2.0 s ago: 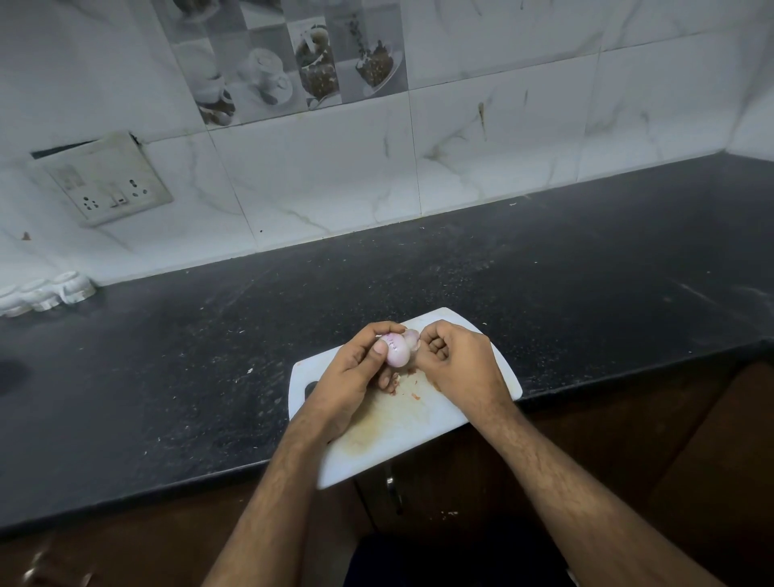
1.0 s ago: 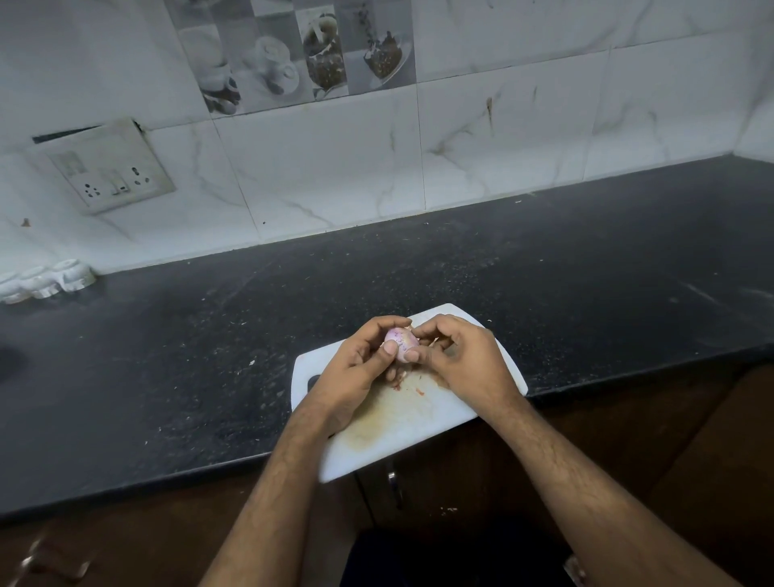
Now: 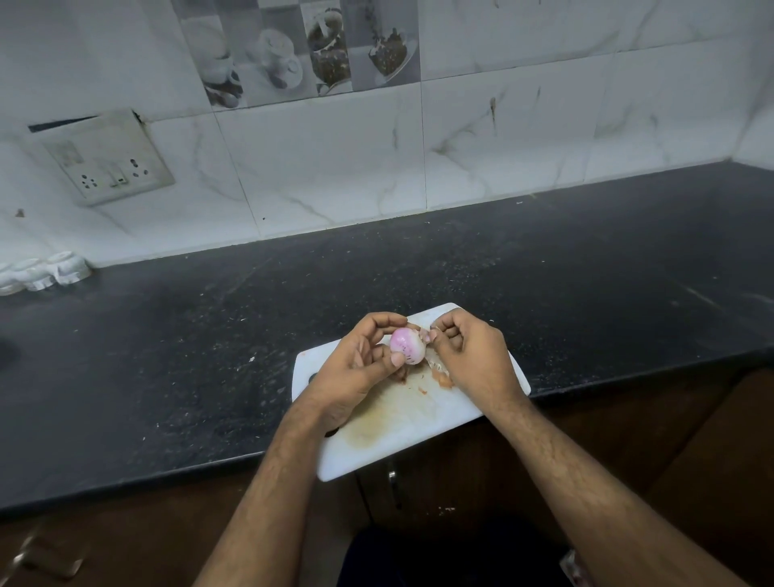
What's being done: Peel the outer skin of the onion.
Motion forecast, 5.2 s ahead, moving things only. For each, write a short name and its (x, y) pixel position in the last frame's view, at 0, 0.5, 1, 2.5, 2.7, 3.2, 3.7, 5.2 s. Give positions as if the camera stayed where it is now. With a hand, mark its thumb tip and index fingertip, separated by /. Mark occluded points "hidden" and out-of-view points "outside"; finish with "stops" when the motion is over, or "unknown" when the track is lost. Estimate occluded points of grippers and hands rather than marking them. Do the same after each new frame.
left hand: (407, 356)/(405, 325) (410, 359)/(407, 327) (417, 366)/(409, 335) (410, 356)/(398, 324) (411, 359)/(400, 327) (417, 369)/(411, 336) (418, 367)/(406, 333) (398, 332)/(409, 322)
right hand: (435, 331)/(435, 334) (415, 331)/(419, 339) (423, 335)/(425, 344) (435, 324)/(431, 334) (424, 329)/(417, 324) (413, 337)/(423, 345) (432, 329)/(437, 342) (414, 338)/(415, 344)

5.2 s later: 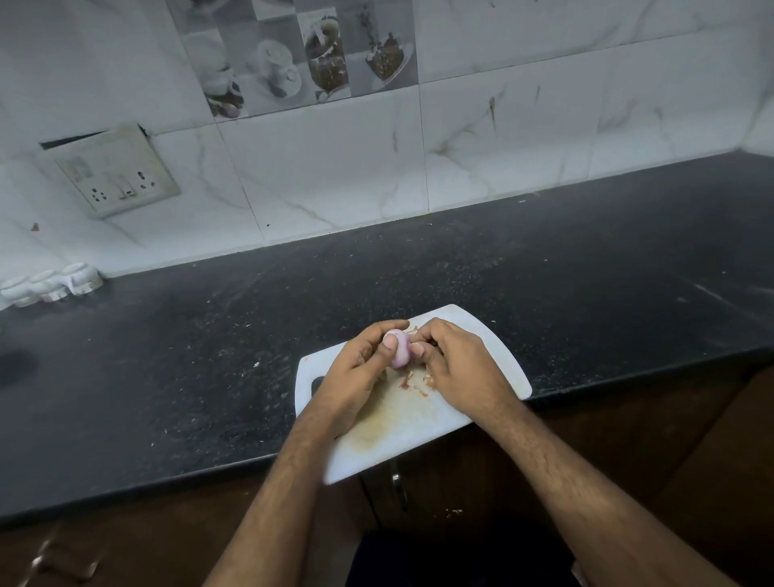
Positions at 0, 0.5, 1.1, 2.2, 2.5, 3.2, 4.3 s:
small purple onion: (398, 349) (391, 346) (393, 349) (364, 334) (370, 338) (384, 346) (383, 350)
left hand: (398, 336)/(408, 325) (406, 346)/(406, 331) (401, 347)/(413, 340) (360, 317)/(374, 323) (365, 320)/(380, 329) (385, 327)/(394, 339) (381, 319)/(389, 347)
right hand: (414, 341)/(415, 346) (412, 349)/(418, 358) (410, 352)/(414, 363) (398, 342)/(399, 350) (400, 333)/(395, 337) (401, 334)/(399, 345) (392, 340)/(390, 336)

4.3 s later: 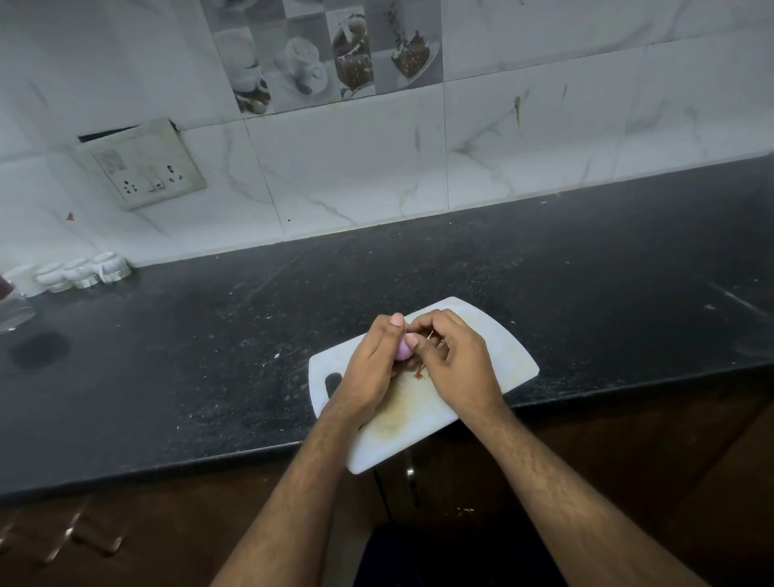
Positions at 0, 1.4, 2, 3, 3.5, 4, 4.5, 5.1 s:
small purple onion: (403, 346) (405, 344) (387, 323) (406, 327) (395, 314) (394, 312) (385, 307) (376, 306)
bunch of onion skins: hidden hidden (418, 337) (427, 347) (427, 347) (428, 332) (430, 348) (426, 359)
left hand: (402, 315)/(408, 344) (406, 319)/(408, 339) (404, 327)/(398, 311) (415, 338)/(404, 312) (398, 315)/(392, 306) (396, 313)/(390, 308) (386, 306)/(384, 304) (376, 303)/(375, 304)
right hand: (412, 337)/(411, 333) (420, 328)/(419, 336) (442, 319)/(435, 333) (436, 320)/(426, 313) (446, 334)/(456, 314) (421, 326)/(442, 299) (448, 306)/(448, 298) (436, 323)/(435, 307)

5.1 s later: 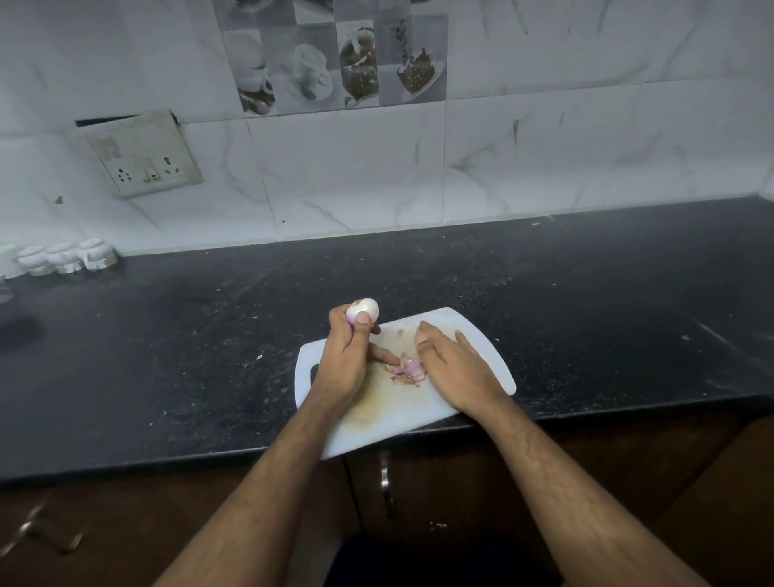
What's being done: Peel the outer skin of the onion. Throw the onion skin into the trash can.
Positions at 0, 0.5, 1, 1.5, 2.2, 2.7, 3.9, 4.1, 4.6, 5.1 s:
small purple onion: (363, 313) (364, 315) (367, 314) (405, 313) (444, 325) (447, 322) (456, 324) stops
left hand: (364, 311)/(362, 311) (366, 315)/(361, 310) (367, 313)/(365, 310) (415, 323)/(398, 307) (397, 335)/(401, 330) (381, 333)/(391, 327) (345, 306)/(373, 312) (349, 308)/(383, 319) stops
right hand: (422, 335)/(422, 318) (409, 327)/(400, 312) (427, 325)/(408, 317) (441, 303)/(434, 289) (433, 343)/(438, 310) (448, 316)/(451, 298) (400, 365)/(391, 365) (438, 352)/(436, 341) (412, 371)/(417, 334) (408, 381)/(382, 375)

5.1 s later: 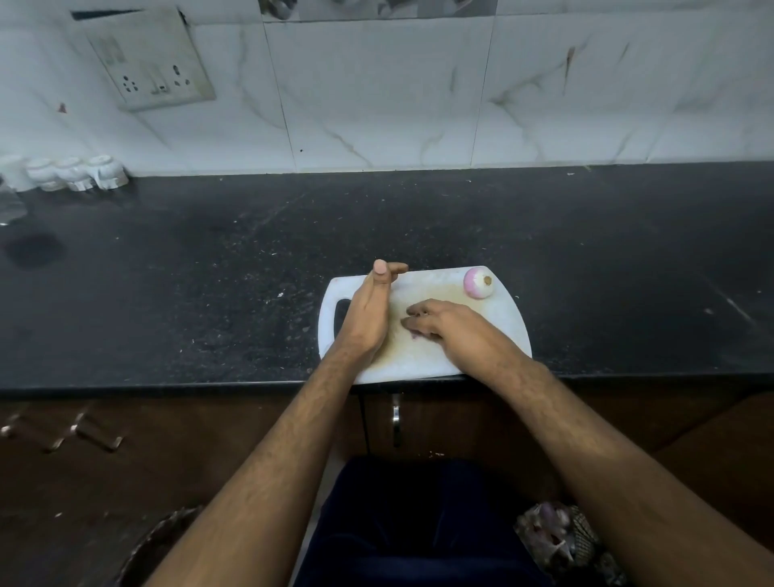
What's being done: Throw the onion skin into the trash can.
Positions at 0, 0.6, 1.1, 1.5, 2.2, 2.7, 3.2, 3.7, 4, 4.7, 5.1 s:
bunch of onion skins: (420, 326) (471, 299) (464, 310) (472, 306) (471, 307) (480, 303) (477, 305) (485, 304) (483, 303) (479, 305) (477, 306)
left hand: (376, 259)/(410, 269) (416, 308)/(411, 293) (423, 316)/(413, 320) (452, 306)/(439, 308) (427, 313)/(393, 288) (454, 327)/(443, 295) (451, 310)/(453, 314) (439, 326)/(460, 310) (423, 334)/(439, 322) (440, 327)/(445, 319) (427, 323)/(424, 323)
right hand: (425, 331)/(400, 323) (464, 294)/(462, 285) (464, 305)/(450, 299) (472, 302)/(460, 294) (472, 301)/(460, 294) (476, 297)/(469, 286) (477, 299)/(470, 289) (485, 296)/(477, 285) (484, 295)/(476, 286) (482, 297)/(472, 288) (480, 296)/(469, 288)

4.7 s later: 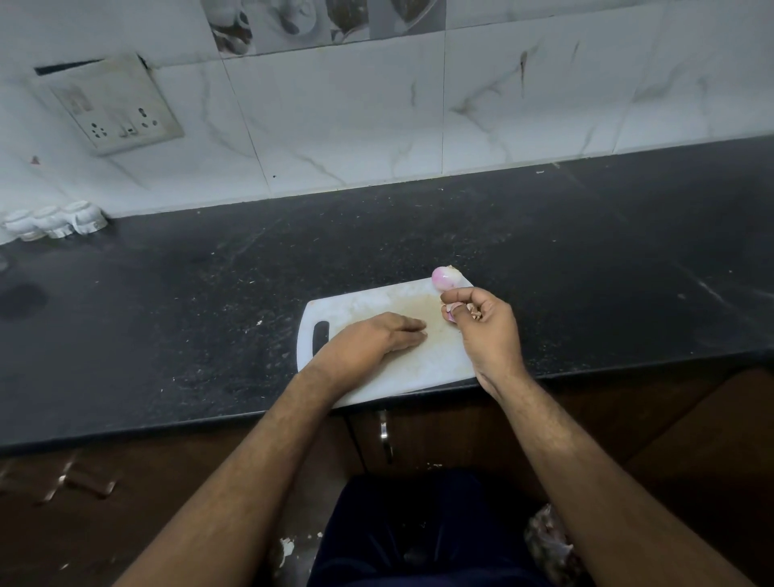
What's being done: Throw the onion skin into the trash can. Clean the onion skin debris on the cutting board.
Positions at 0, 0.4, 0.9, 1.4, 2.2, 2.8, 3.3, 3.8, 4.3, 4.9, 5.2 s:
bunch of onion skins: (457, 312) (456, 313) (449, 313) (330, 390) (254, 567) hidden hidden outside outside outside hidden
left hand: (416, 340)/(423, 330) (404, 337)/(403, 336) (381, 326)/(383, 318) (259, 414)/(253, 399) outside outside outside outside (107, 575)/(181, 500) (262, 411)/(308, 382) (346, 348)/(341, 332)
right hand: (456, 305)/(444, 298) (453, 305)/(441, 298) (443, 312)/(432, 305) (293, 407)/(273, 398) outside (141, 562)/outside (116, 559)/outside (115, 535)/(109, 569) (275, 456)/(250, 473) (413, 372)/(388, 370) (419, 331)/(402, 324)

